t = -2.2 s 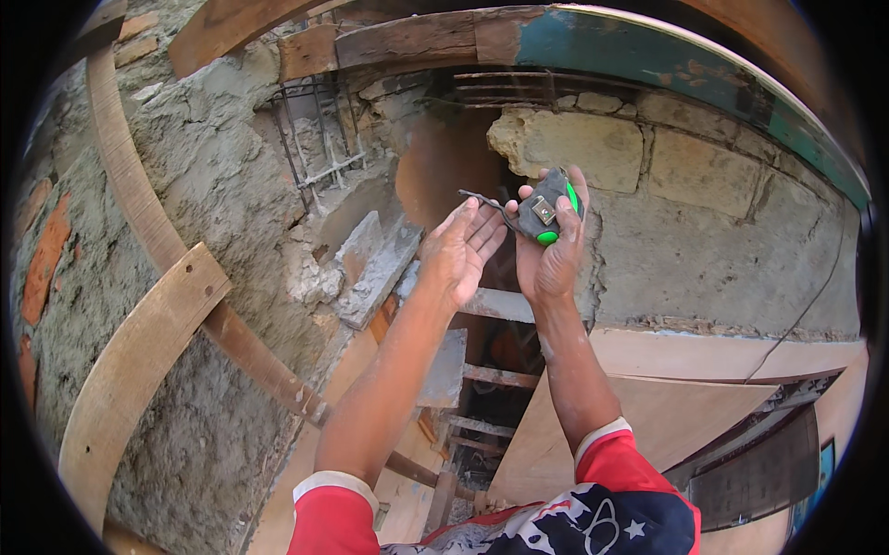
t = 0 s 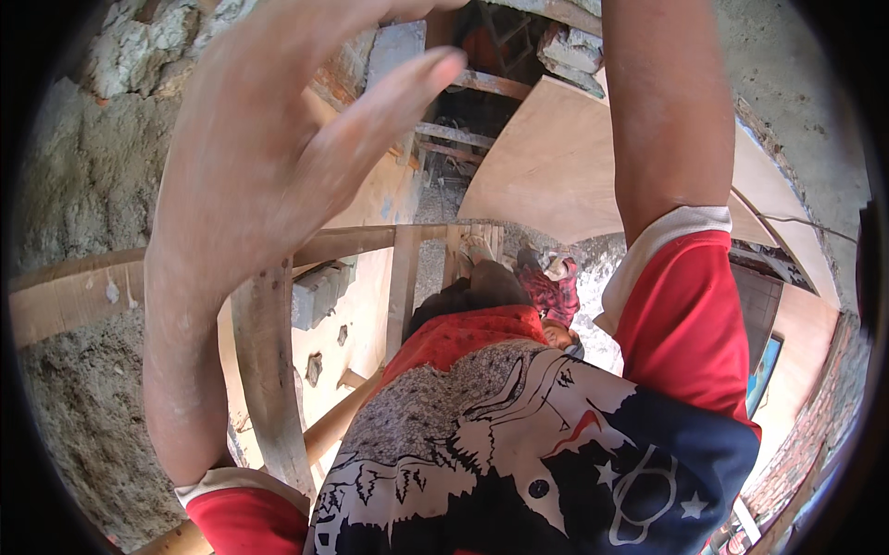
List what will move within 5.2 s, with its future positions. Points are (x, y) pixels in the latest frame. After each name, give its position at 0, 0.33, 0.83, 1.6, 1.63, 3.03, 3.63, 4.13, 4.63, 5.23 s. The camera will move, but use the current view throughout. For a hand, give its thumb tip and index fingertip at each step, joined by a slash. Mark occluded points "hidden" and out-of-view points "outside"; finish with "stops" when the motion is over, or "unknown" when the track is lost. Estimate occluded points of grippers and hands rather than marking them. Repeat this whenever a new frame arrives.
claw hammer with wooden handle: hidden hidden hidden (543, 247) (542, 246) (487, 203) (447, 86) (567, 22) (594, 38) outside
steel chisel: hidden hidden hidden (557, 233) (557, 230) (262, 60) outside outside outside outside
left hand: (444, 44)/outside (360, 220)/(368, 171) (359, 223)/(358, 171) (371, 218)/(370, 173) (374, 221)/(374, 177) (273, 44)/(283, 61) outside outside outside outside

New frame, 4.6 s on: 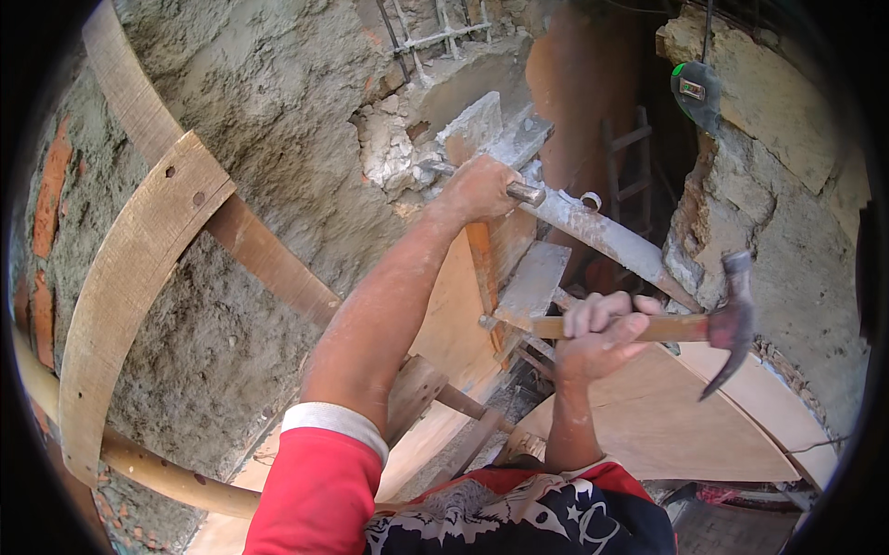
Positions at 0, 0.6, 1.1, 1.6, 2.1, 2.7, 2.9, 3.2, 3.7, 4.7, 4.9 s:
claw hammer with wooden handle: (667, 327) (625, 279) (555, 268) (629, 301) (553, 278) (620, 259) (643, 204) (605, 154) (496, 105) (525, 221) (541, 217)
steel chisel: (486, 182) (482, 181) (483, 181) (480, 191) (484, 187) (484, 159) (437, 139) (426, 132) (410, 140) (424, 160) (441, 183)
left hand: (514, 196)/(510, 193) (507, 196)/(510, 193) (507, 206)/(509, 202) (506, 210)/(505, 203) (514, 204)/(506, 198) (523, 147)/(509, 160) (470, 103)/(464, 127) (451, 100)/(448, 114) (430, 106)/(428, 115) (436, 132)/(440, 155) (461, 156)/(461, 182)
right hand: (609, 301)/(604, 281) (600, 289)/(595, 274) (574, 293)/(568, 287) (584, 296)/(569, 297) (548, 289)/(537, 294) (600, 275)/(587, 268) (618, 234)/(610, 209) (541, 187)/(541, 170) (507, 153)/(513, 140) (526, 238)/(527, 218) (534, 260)/(540, 244)

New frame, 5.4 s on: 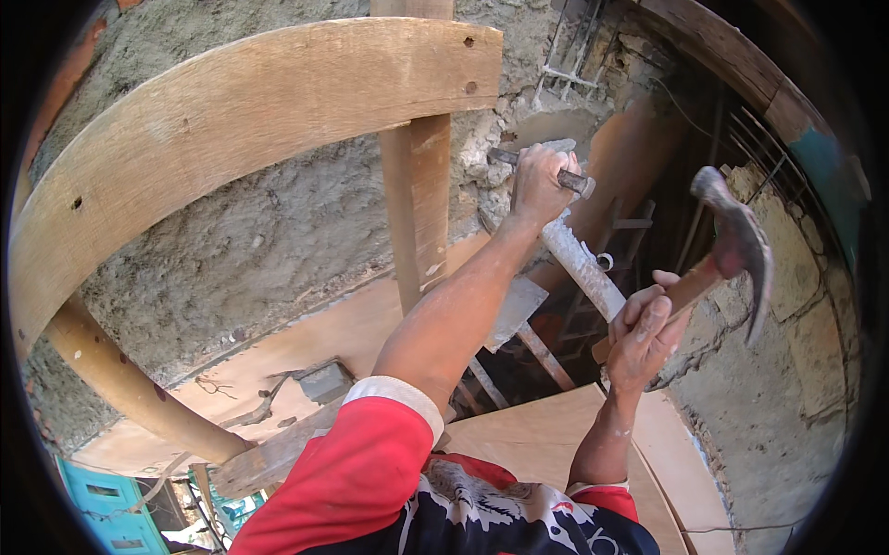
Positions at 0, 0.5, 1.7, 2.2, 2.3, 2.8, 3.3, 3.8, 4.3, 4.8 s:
claw hammer with wooden handle: (692, 286) (693, 301) (657, 327) (699, 382) (691, 394) (664, 385) (559, 335) (613, 366) (562, 337) (589, 350)
steel chisel: (542, 169) (538, 168) (561, 210) (546, 206) (545, 209) (534, 215) (525, 229) (519, 231) (526, 228) (517, 231)
left hand: (577, 160)/(565, 175) (572, 162)/(560, 174) (594, 228)/(594, 223) (571, 226)/(573, 222) (569, 230)/(573, 227) (556, 237)/(559, 232) (544, 249)/(543, 250) (539, 252)/(539, 251) (539, 253)/(538, 252) (530, 251)/(530, 252)
right hand: (664, 297)/(655, 277) (622, 270)/(619, 264) (639, 338)/(628, 322) (690, 388)/(680, 357) (684, 397)/(676, 366) (666, 389)/(654, 363) (565, 346)/(545, 339) (603, 370)/(586, 362) (569, 357)/(551, 353) (580, 355)/(562, 351)

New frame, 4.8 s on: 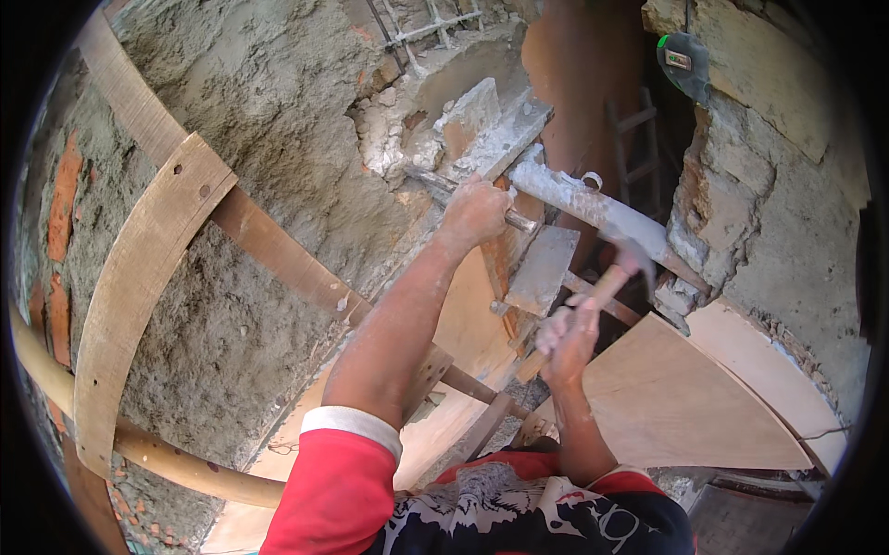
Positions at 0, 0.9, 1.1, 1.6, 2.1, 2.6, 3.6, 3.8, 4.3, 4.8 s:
claw hammer with wooden handle: (601, 293) (544, 290) (563, 300) (581, 295) (542, 287) (616, 260) (527, 70) outside (501, 74) outside
steel chisel: (475, 200) (473, 197) (478, 199) (472, 200) (471, 201) (501, 157) (431, 95) (420, 95) (407, 83) (445, 100)
left hand: (499, 213)/(500, 214) (499, 208)/(497, 207) (500, 210)/(500, 209) (494, 213)/(492, 214) (492, 212)/(490, 214) (536, 164)/(531, 164) (470, 62)/(460, 72) (457, 54)/(450, 67) (419, 60)/(425, 76) (498, 69)/(486, 67)
right hand: (592, 302)/(572, 305) (550, 300)/(529, 308) (552, 299)/(533, 306) (571, 296)/(551, 301) (539, 292)/(523, 303) (606, 269)/(585, 272) (552, 74)/(547, 96) (608, 14)/(586, 33) (515, 72)/(527, 93) (667, 17)/(638, 35)

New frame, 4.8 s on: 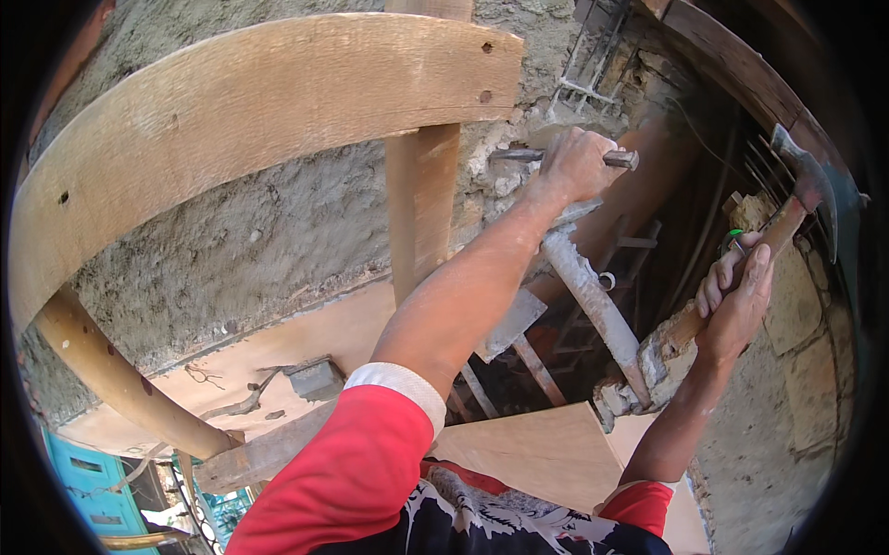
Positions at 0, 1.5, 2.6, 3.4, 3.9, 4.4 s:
claw hammer with wooden handle: (775, 236) (671, 363) (662, 374) (646, 388) (584, 356) (627, 391)
steel chisel: (567, 157) (594, 215) (559, 226) (552, 231) (548, 234) (550, 223)
left hand: (624, 168)/(613, 158) (618, 235)/(611, 233) (583, 247)/(581, 245) (569, 256)/(572, 254) (564, 258)/(565, 255) (565, 245)/(567, 244)
right hand: (767, 245)/(743, 235) (664, 371)/(645, 363) (654, 377)/(639, 359) (643, 390)/(629, 372) (582, 364)/(563, 357) (618, 386)/(605, 374)

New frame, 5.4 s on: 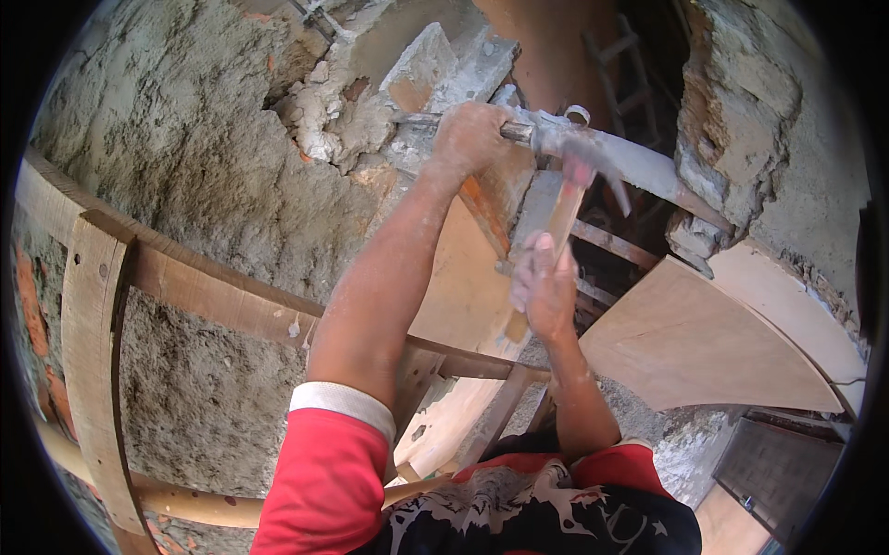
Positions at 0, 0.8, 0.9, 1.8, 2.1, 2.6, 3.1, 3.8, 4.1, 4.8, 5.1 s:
claw hammer with wooden handle: (560, 222) (562, 220) (637, 231) (666, 278) (693, 263) (537, 228) (574, 231) (590, 174) (486, 95) (643, 133) (557, 144)
steel chisel: (467, 126) (463, 125) (462, 130) (465, 127) (462, 134) (459, 127) (459, 155) (446, 125) (423, 114) (400, 100) (410, 114)
left hand: (502, 133)/(510, 127) (498, 138)/(504, 131) (499, 138)/(506, 133) (499, 141)/(503, 134) (496, 145)/(500, 139) (500, 147)/(497, 140) (476, 169)/(479, 166) (493, 117)/(479, 120) (462, 101)/(455, 113) (430, 79)/(425, 84) (446, 100)/(440, 98)
right hand: (596, 242)/(573, 246) (563, 233)/(543, 248) (616, 240)/(591, 247) (633, 256)/(607, 251) (667, 256)/(637, 249) (612, 248)/(588, 250) (555, 240)/(540, 256) (540, 181)/(549, 169) (459, 120)/(470, 96) (581, 168)/(562, 153) (529, 186)/(524, 182)

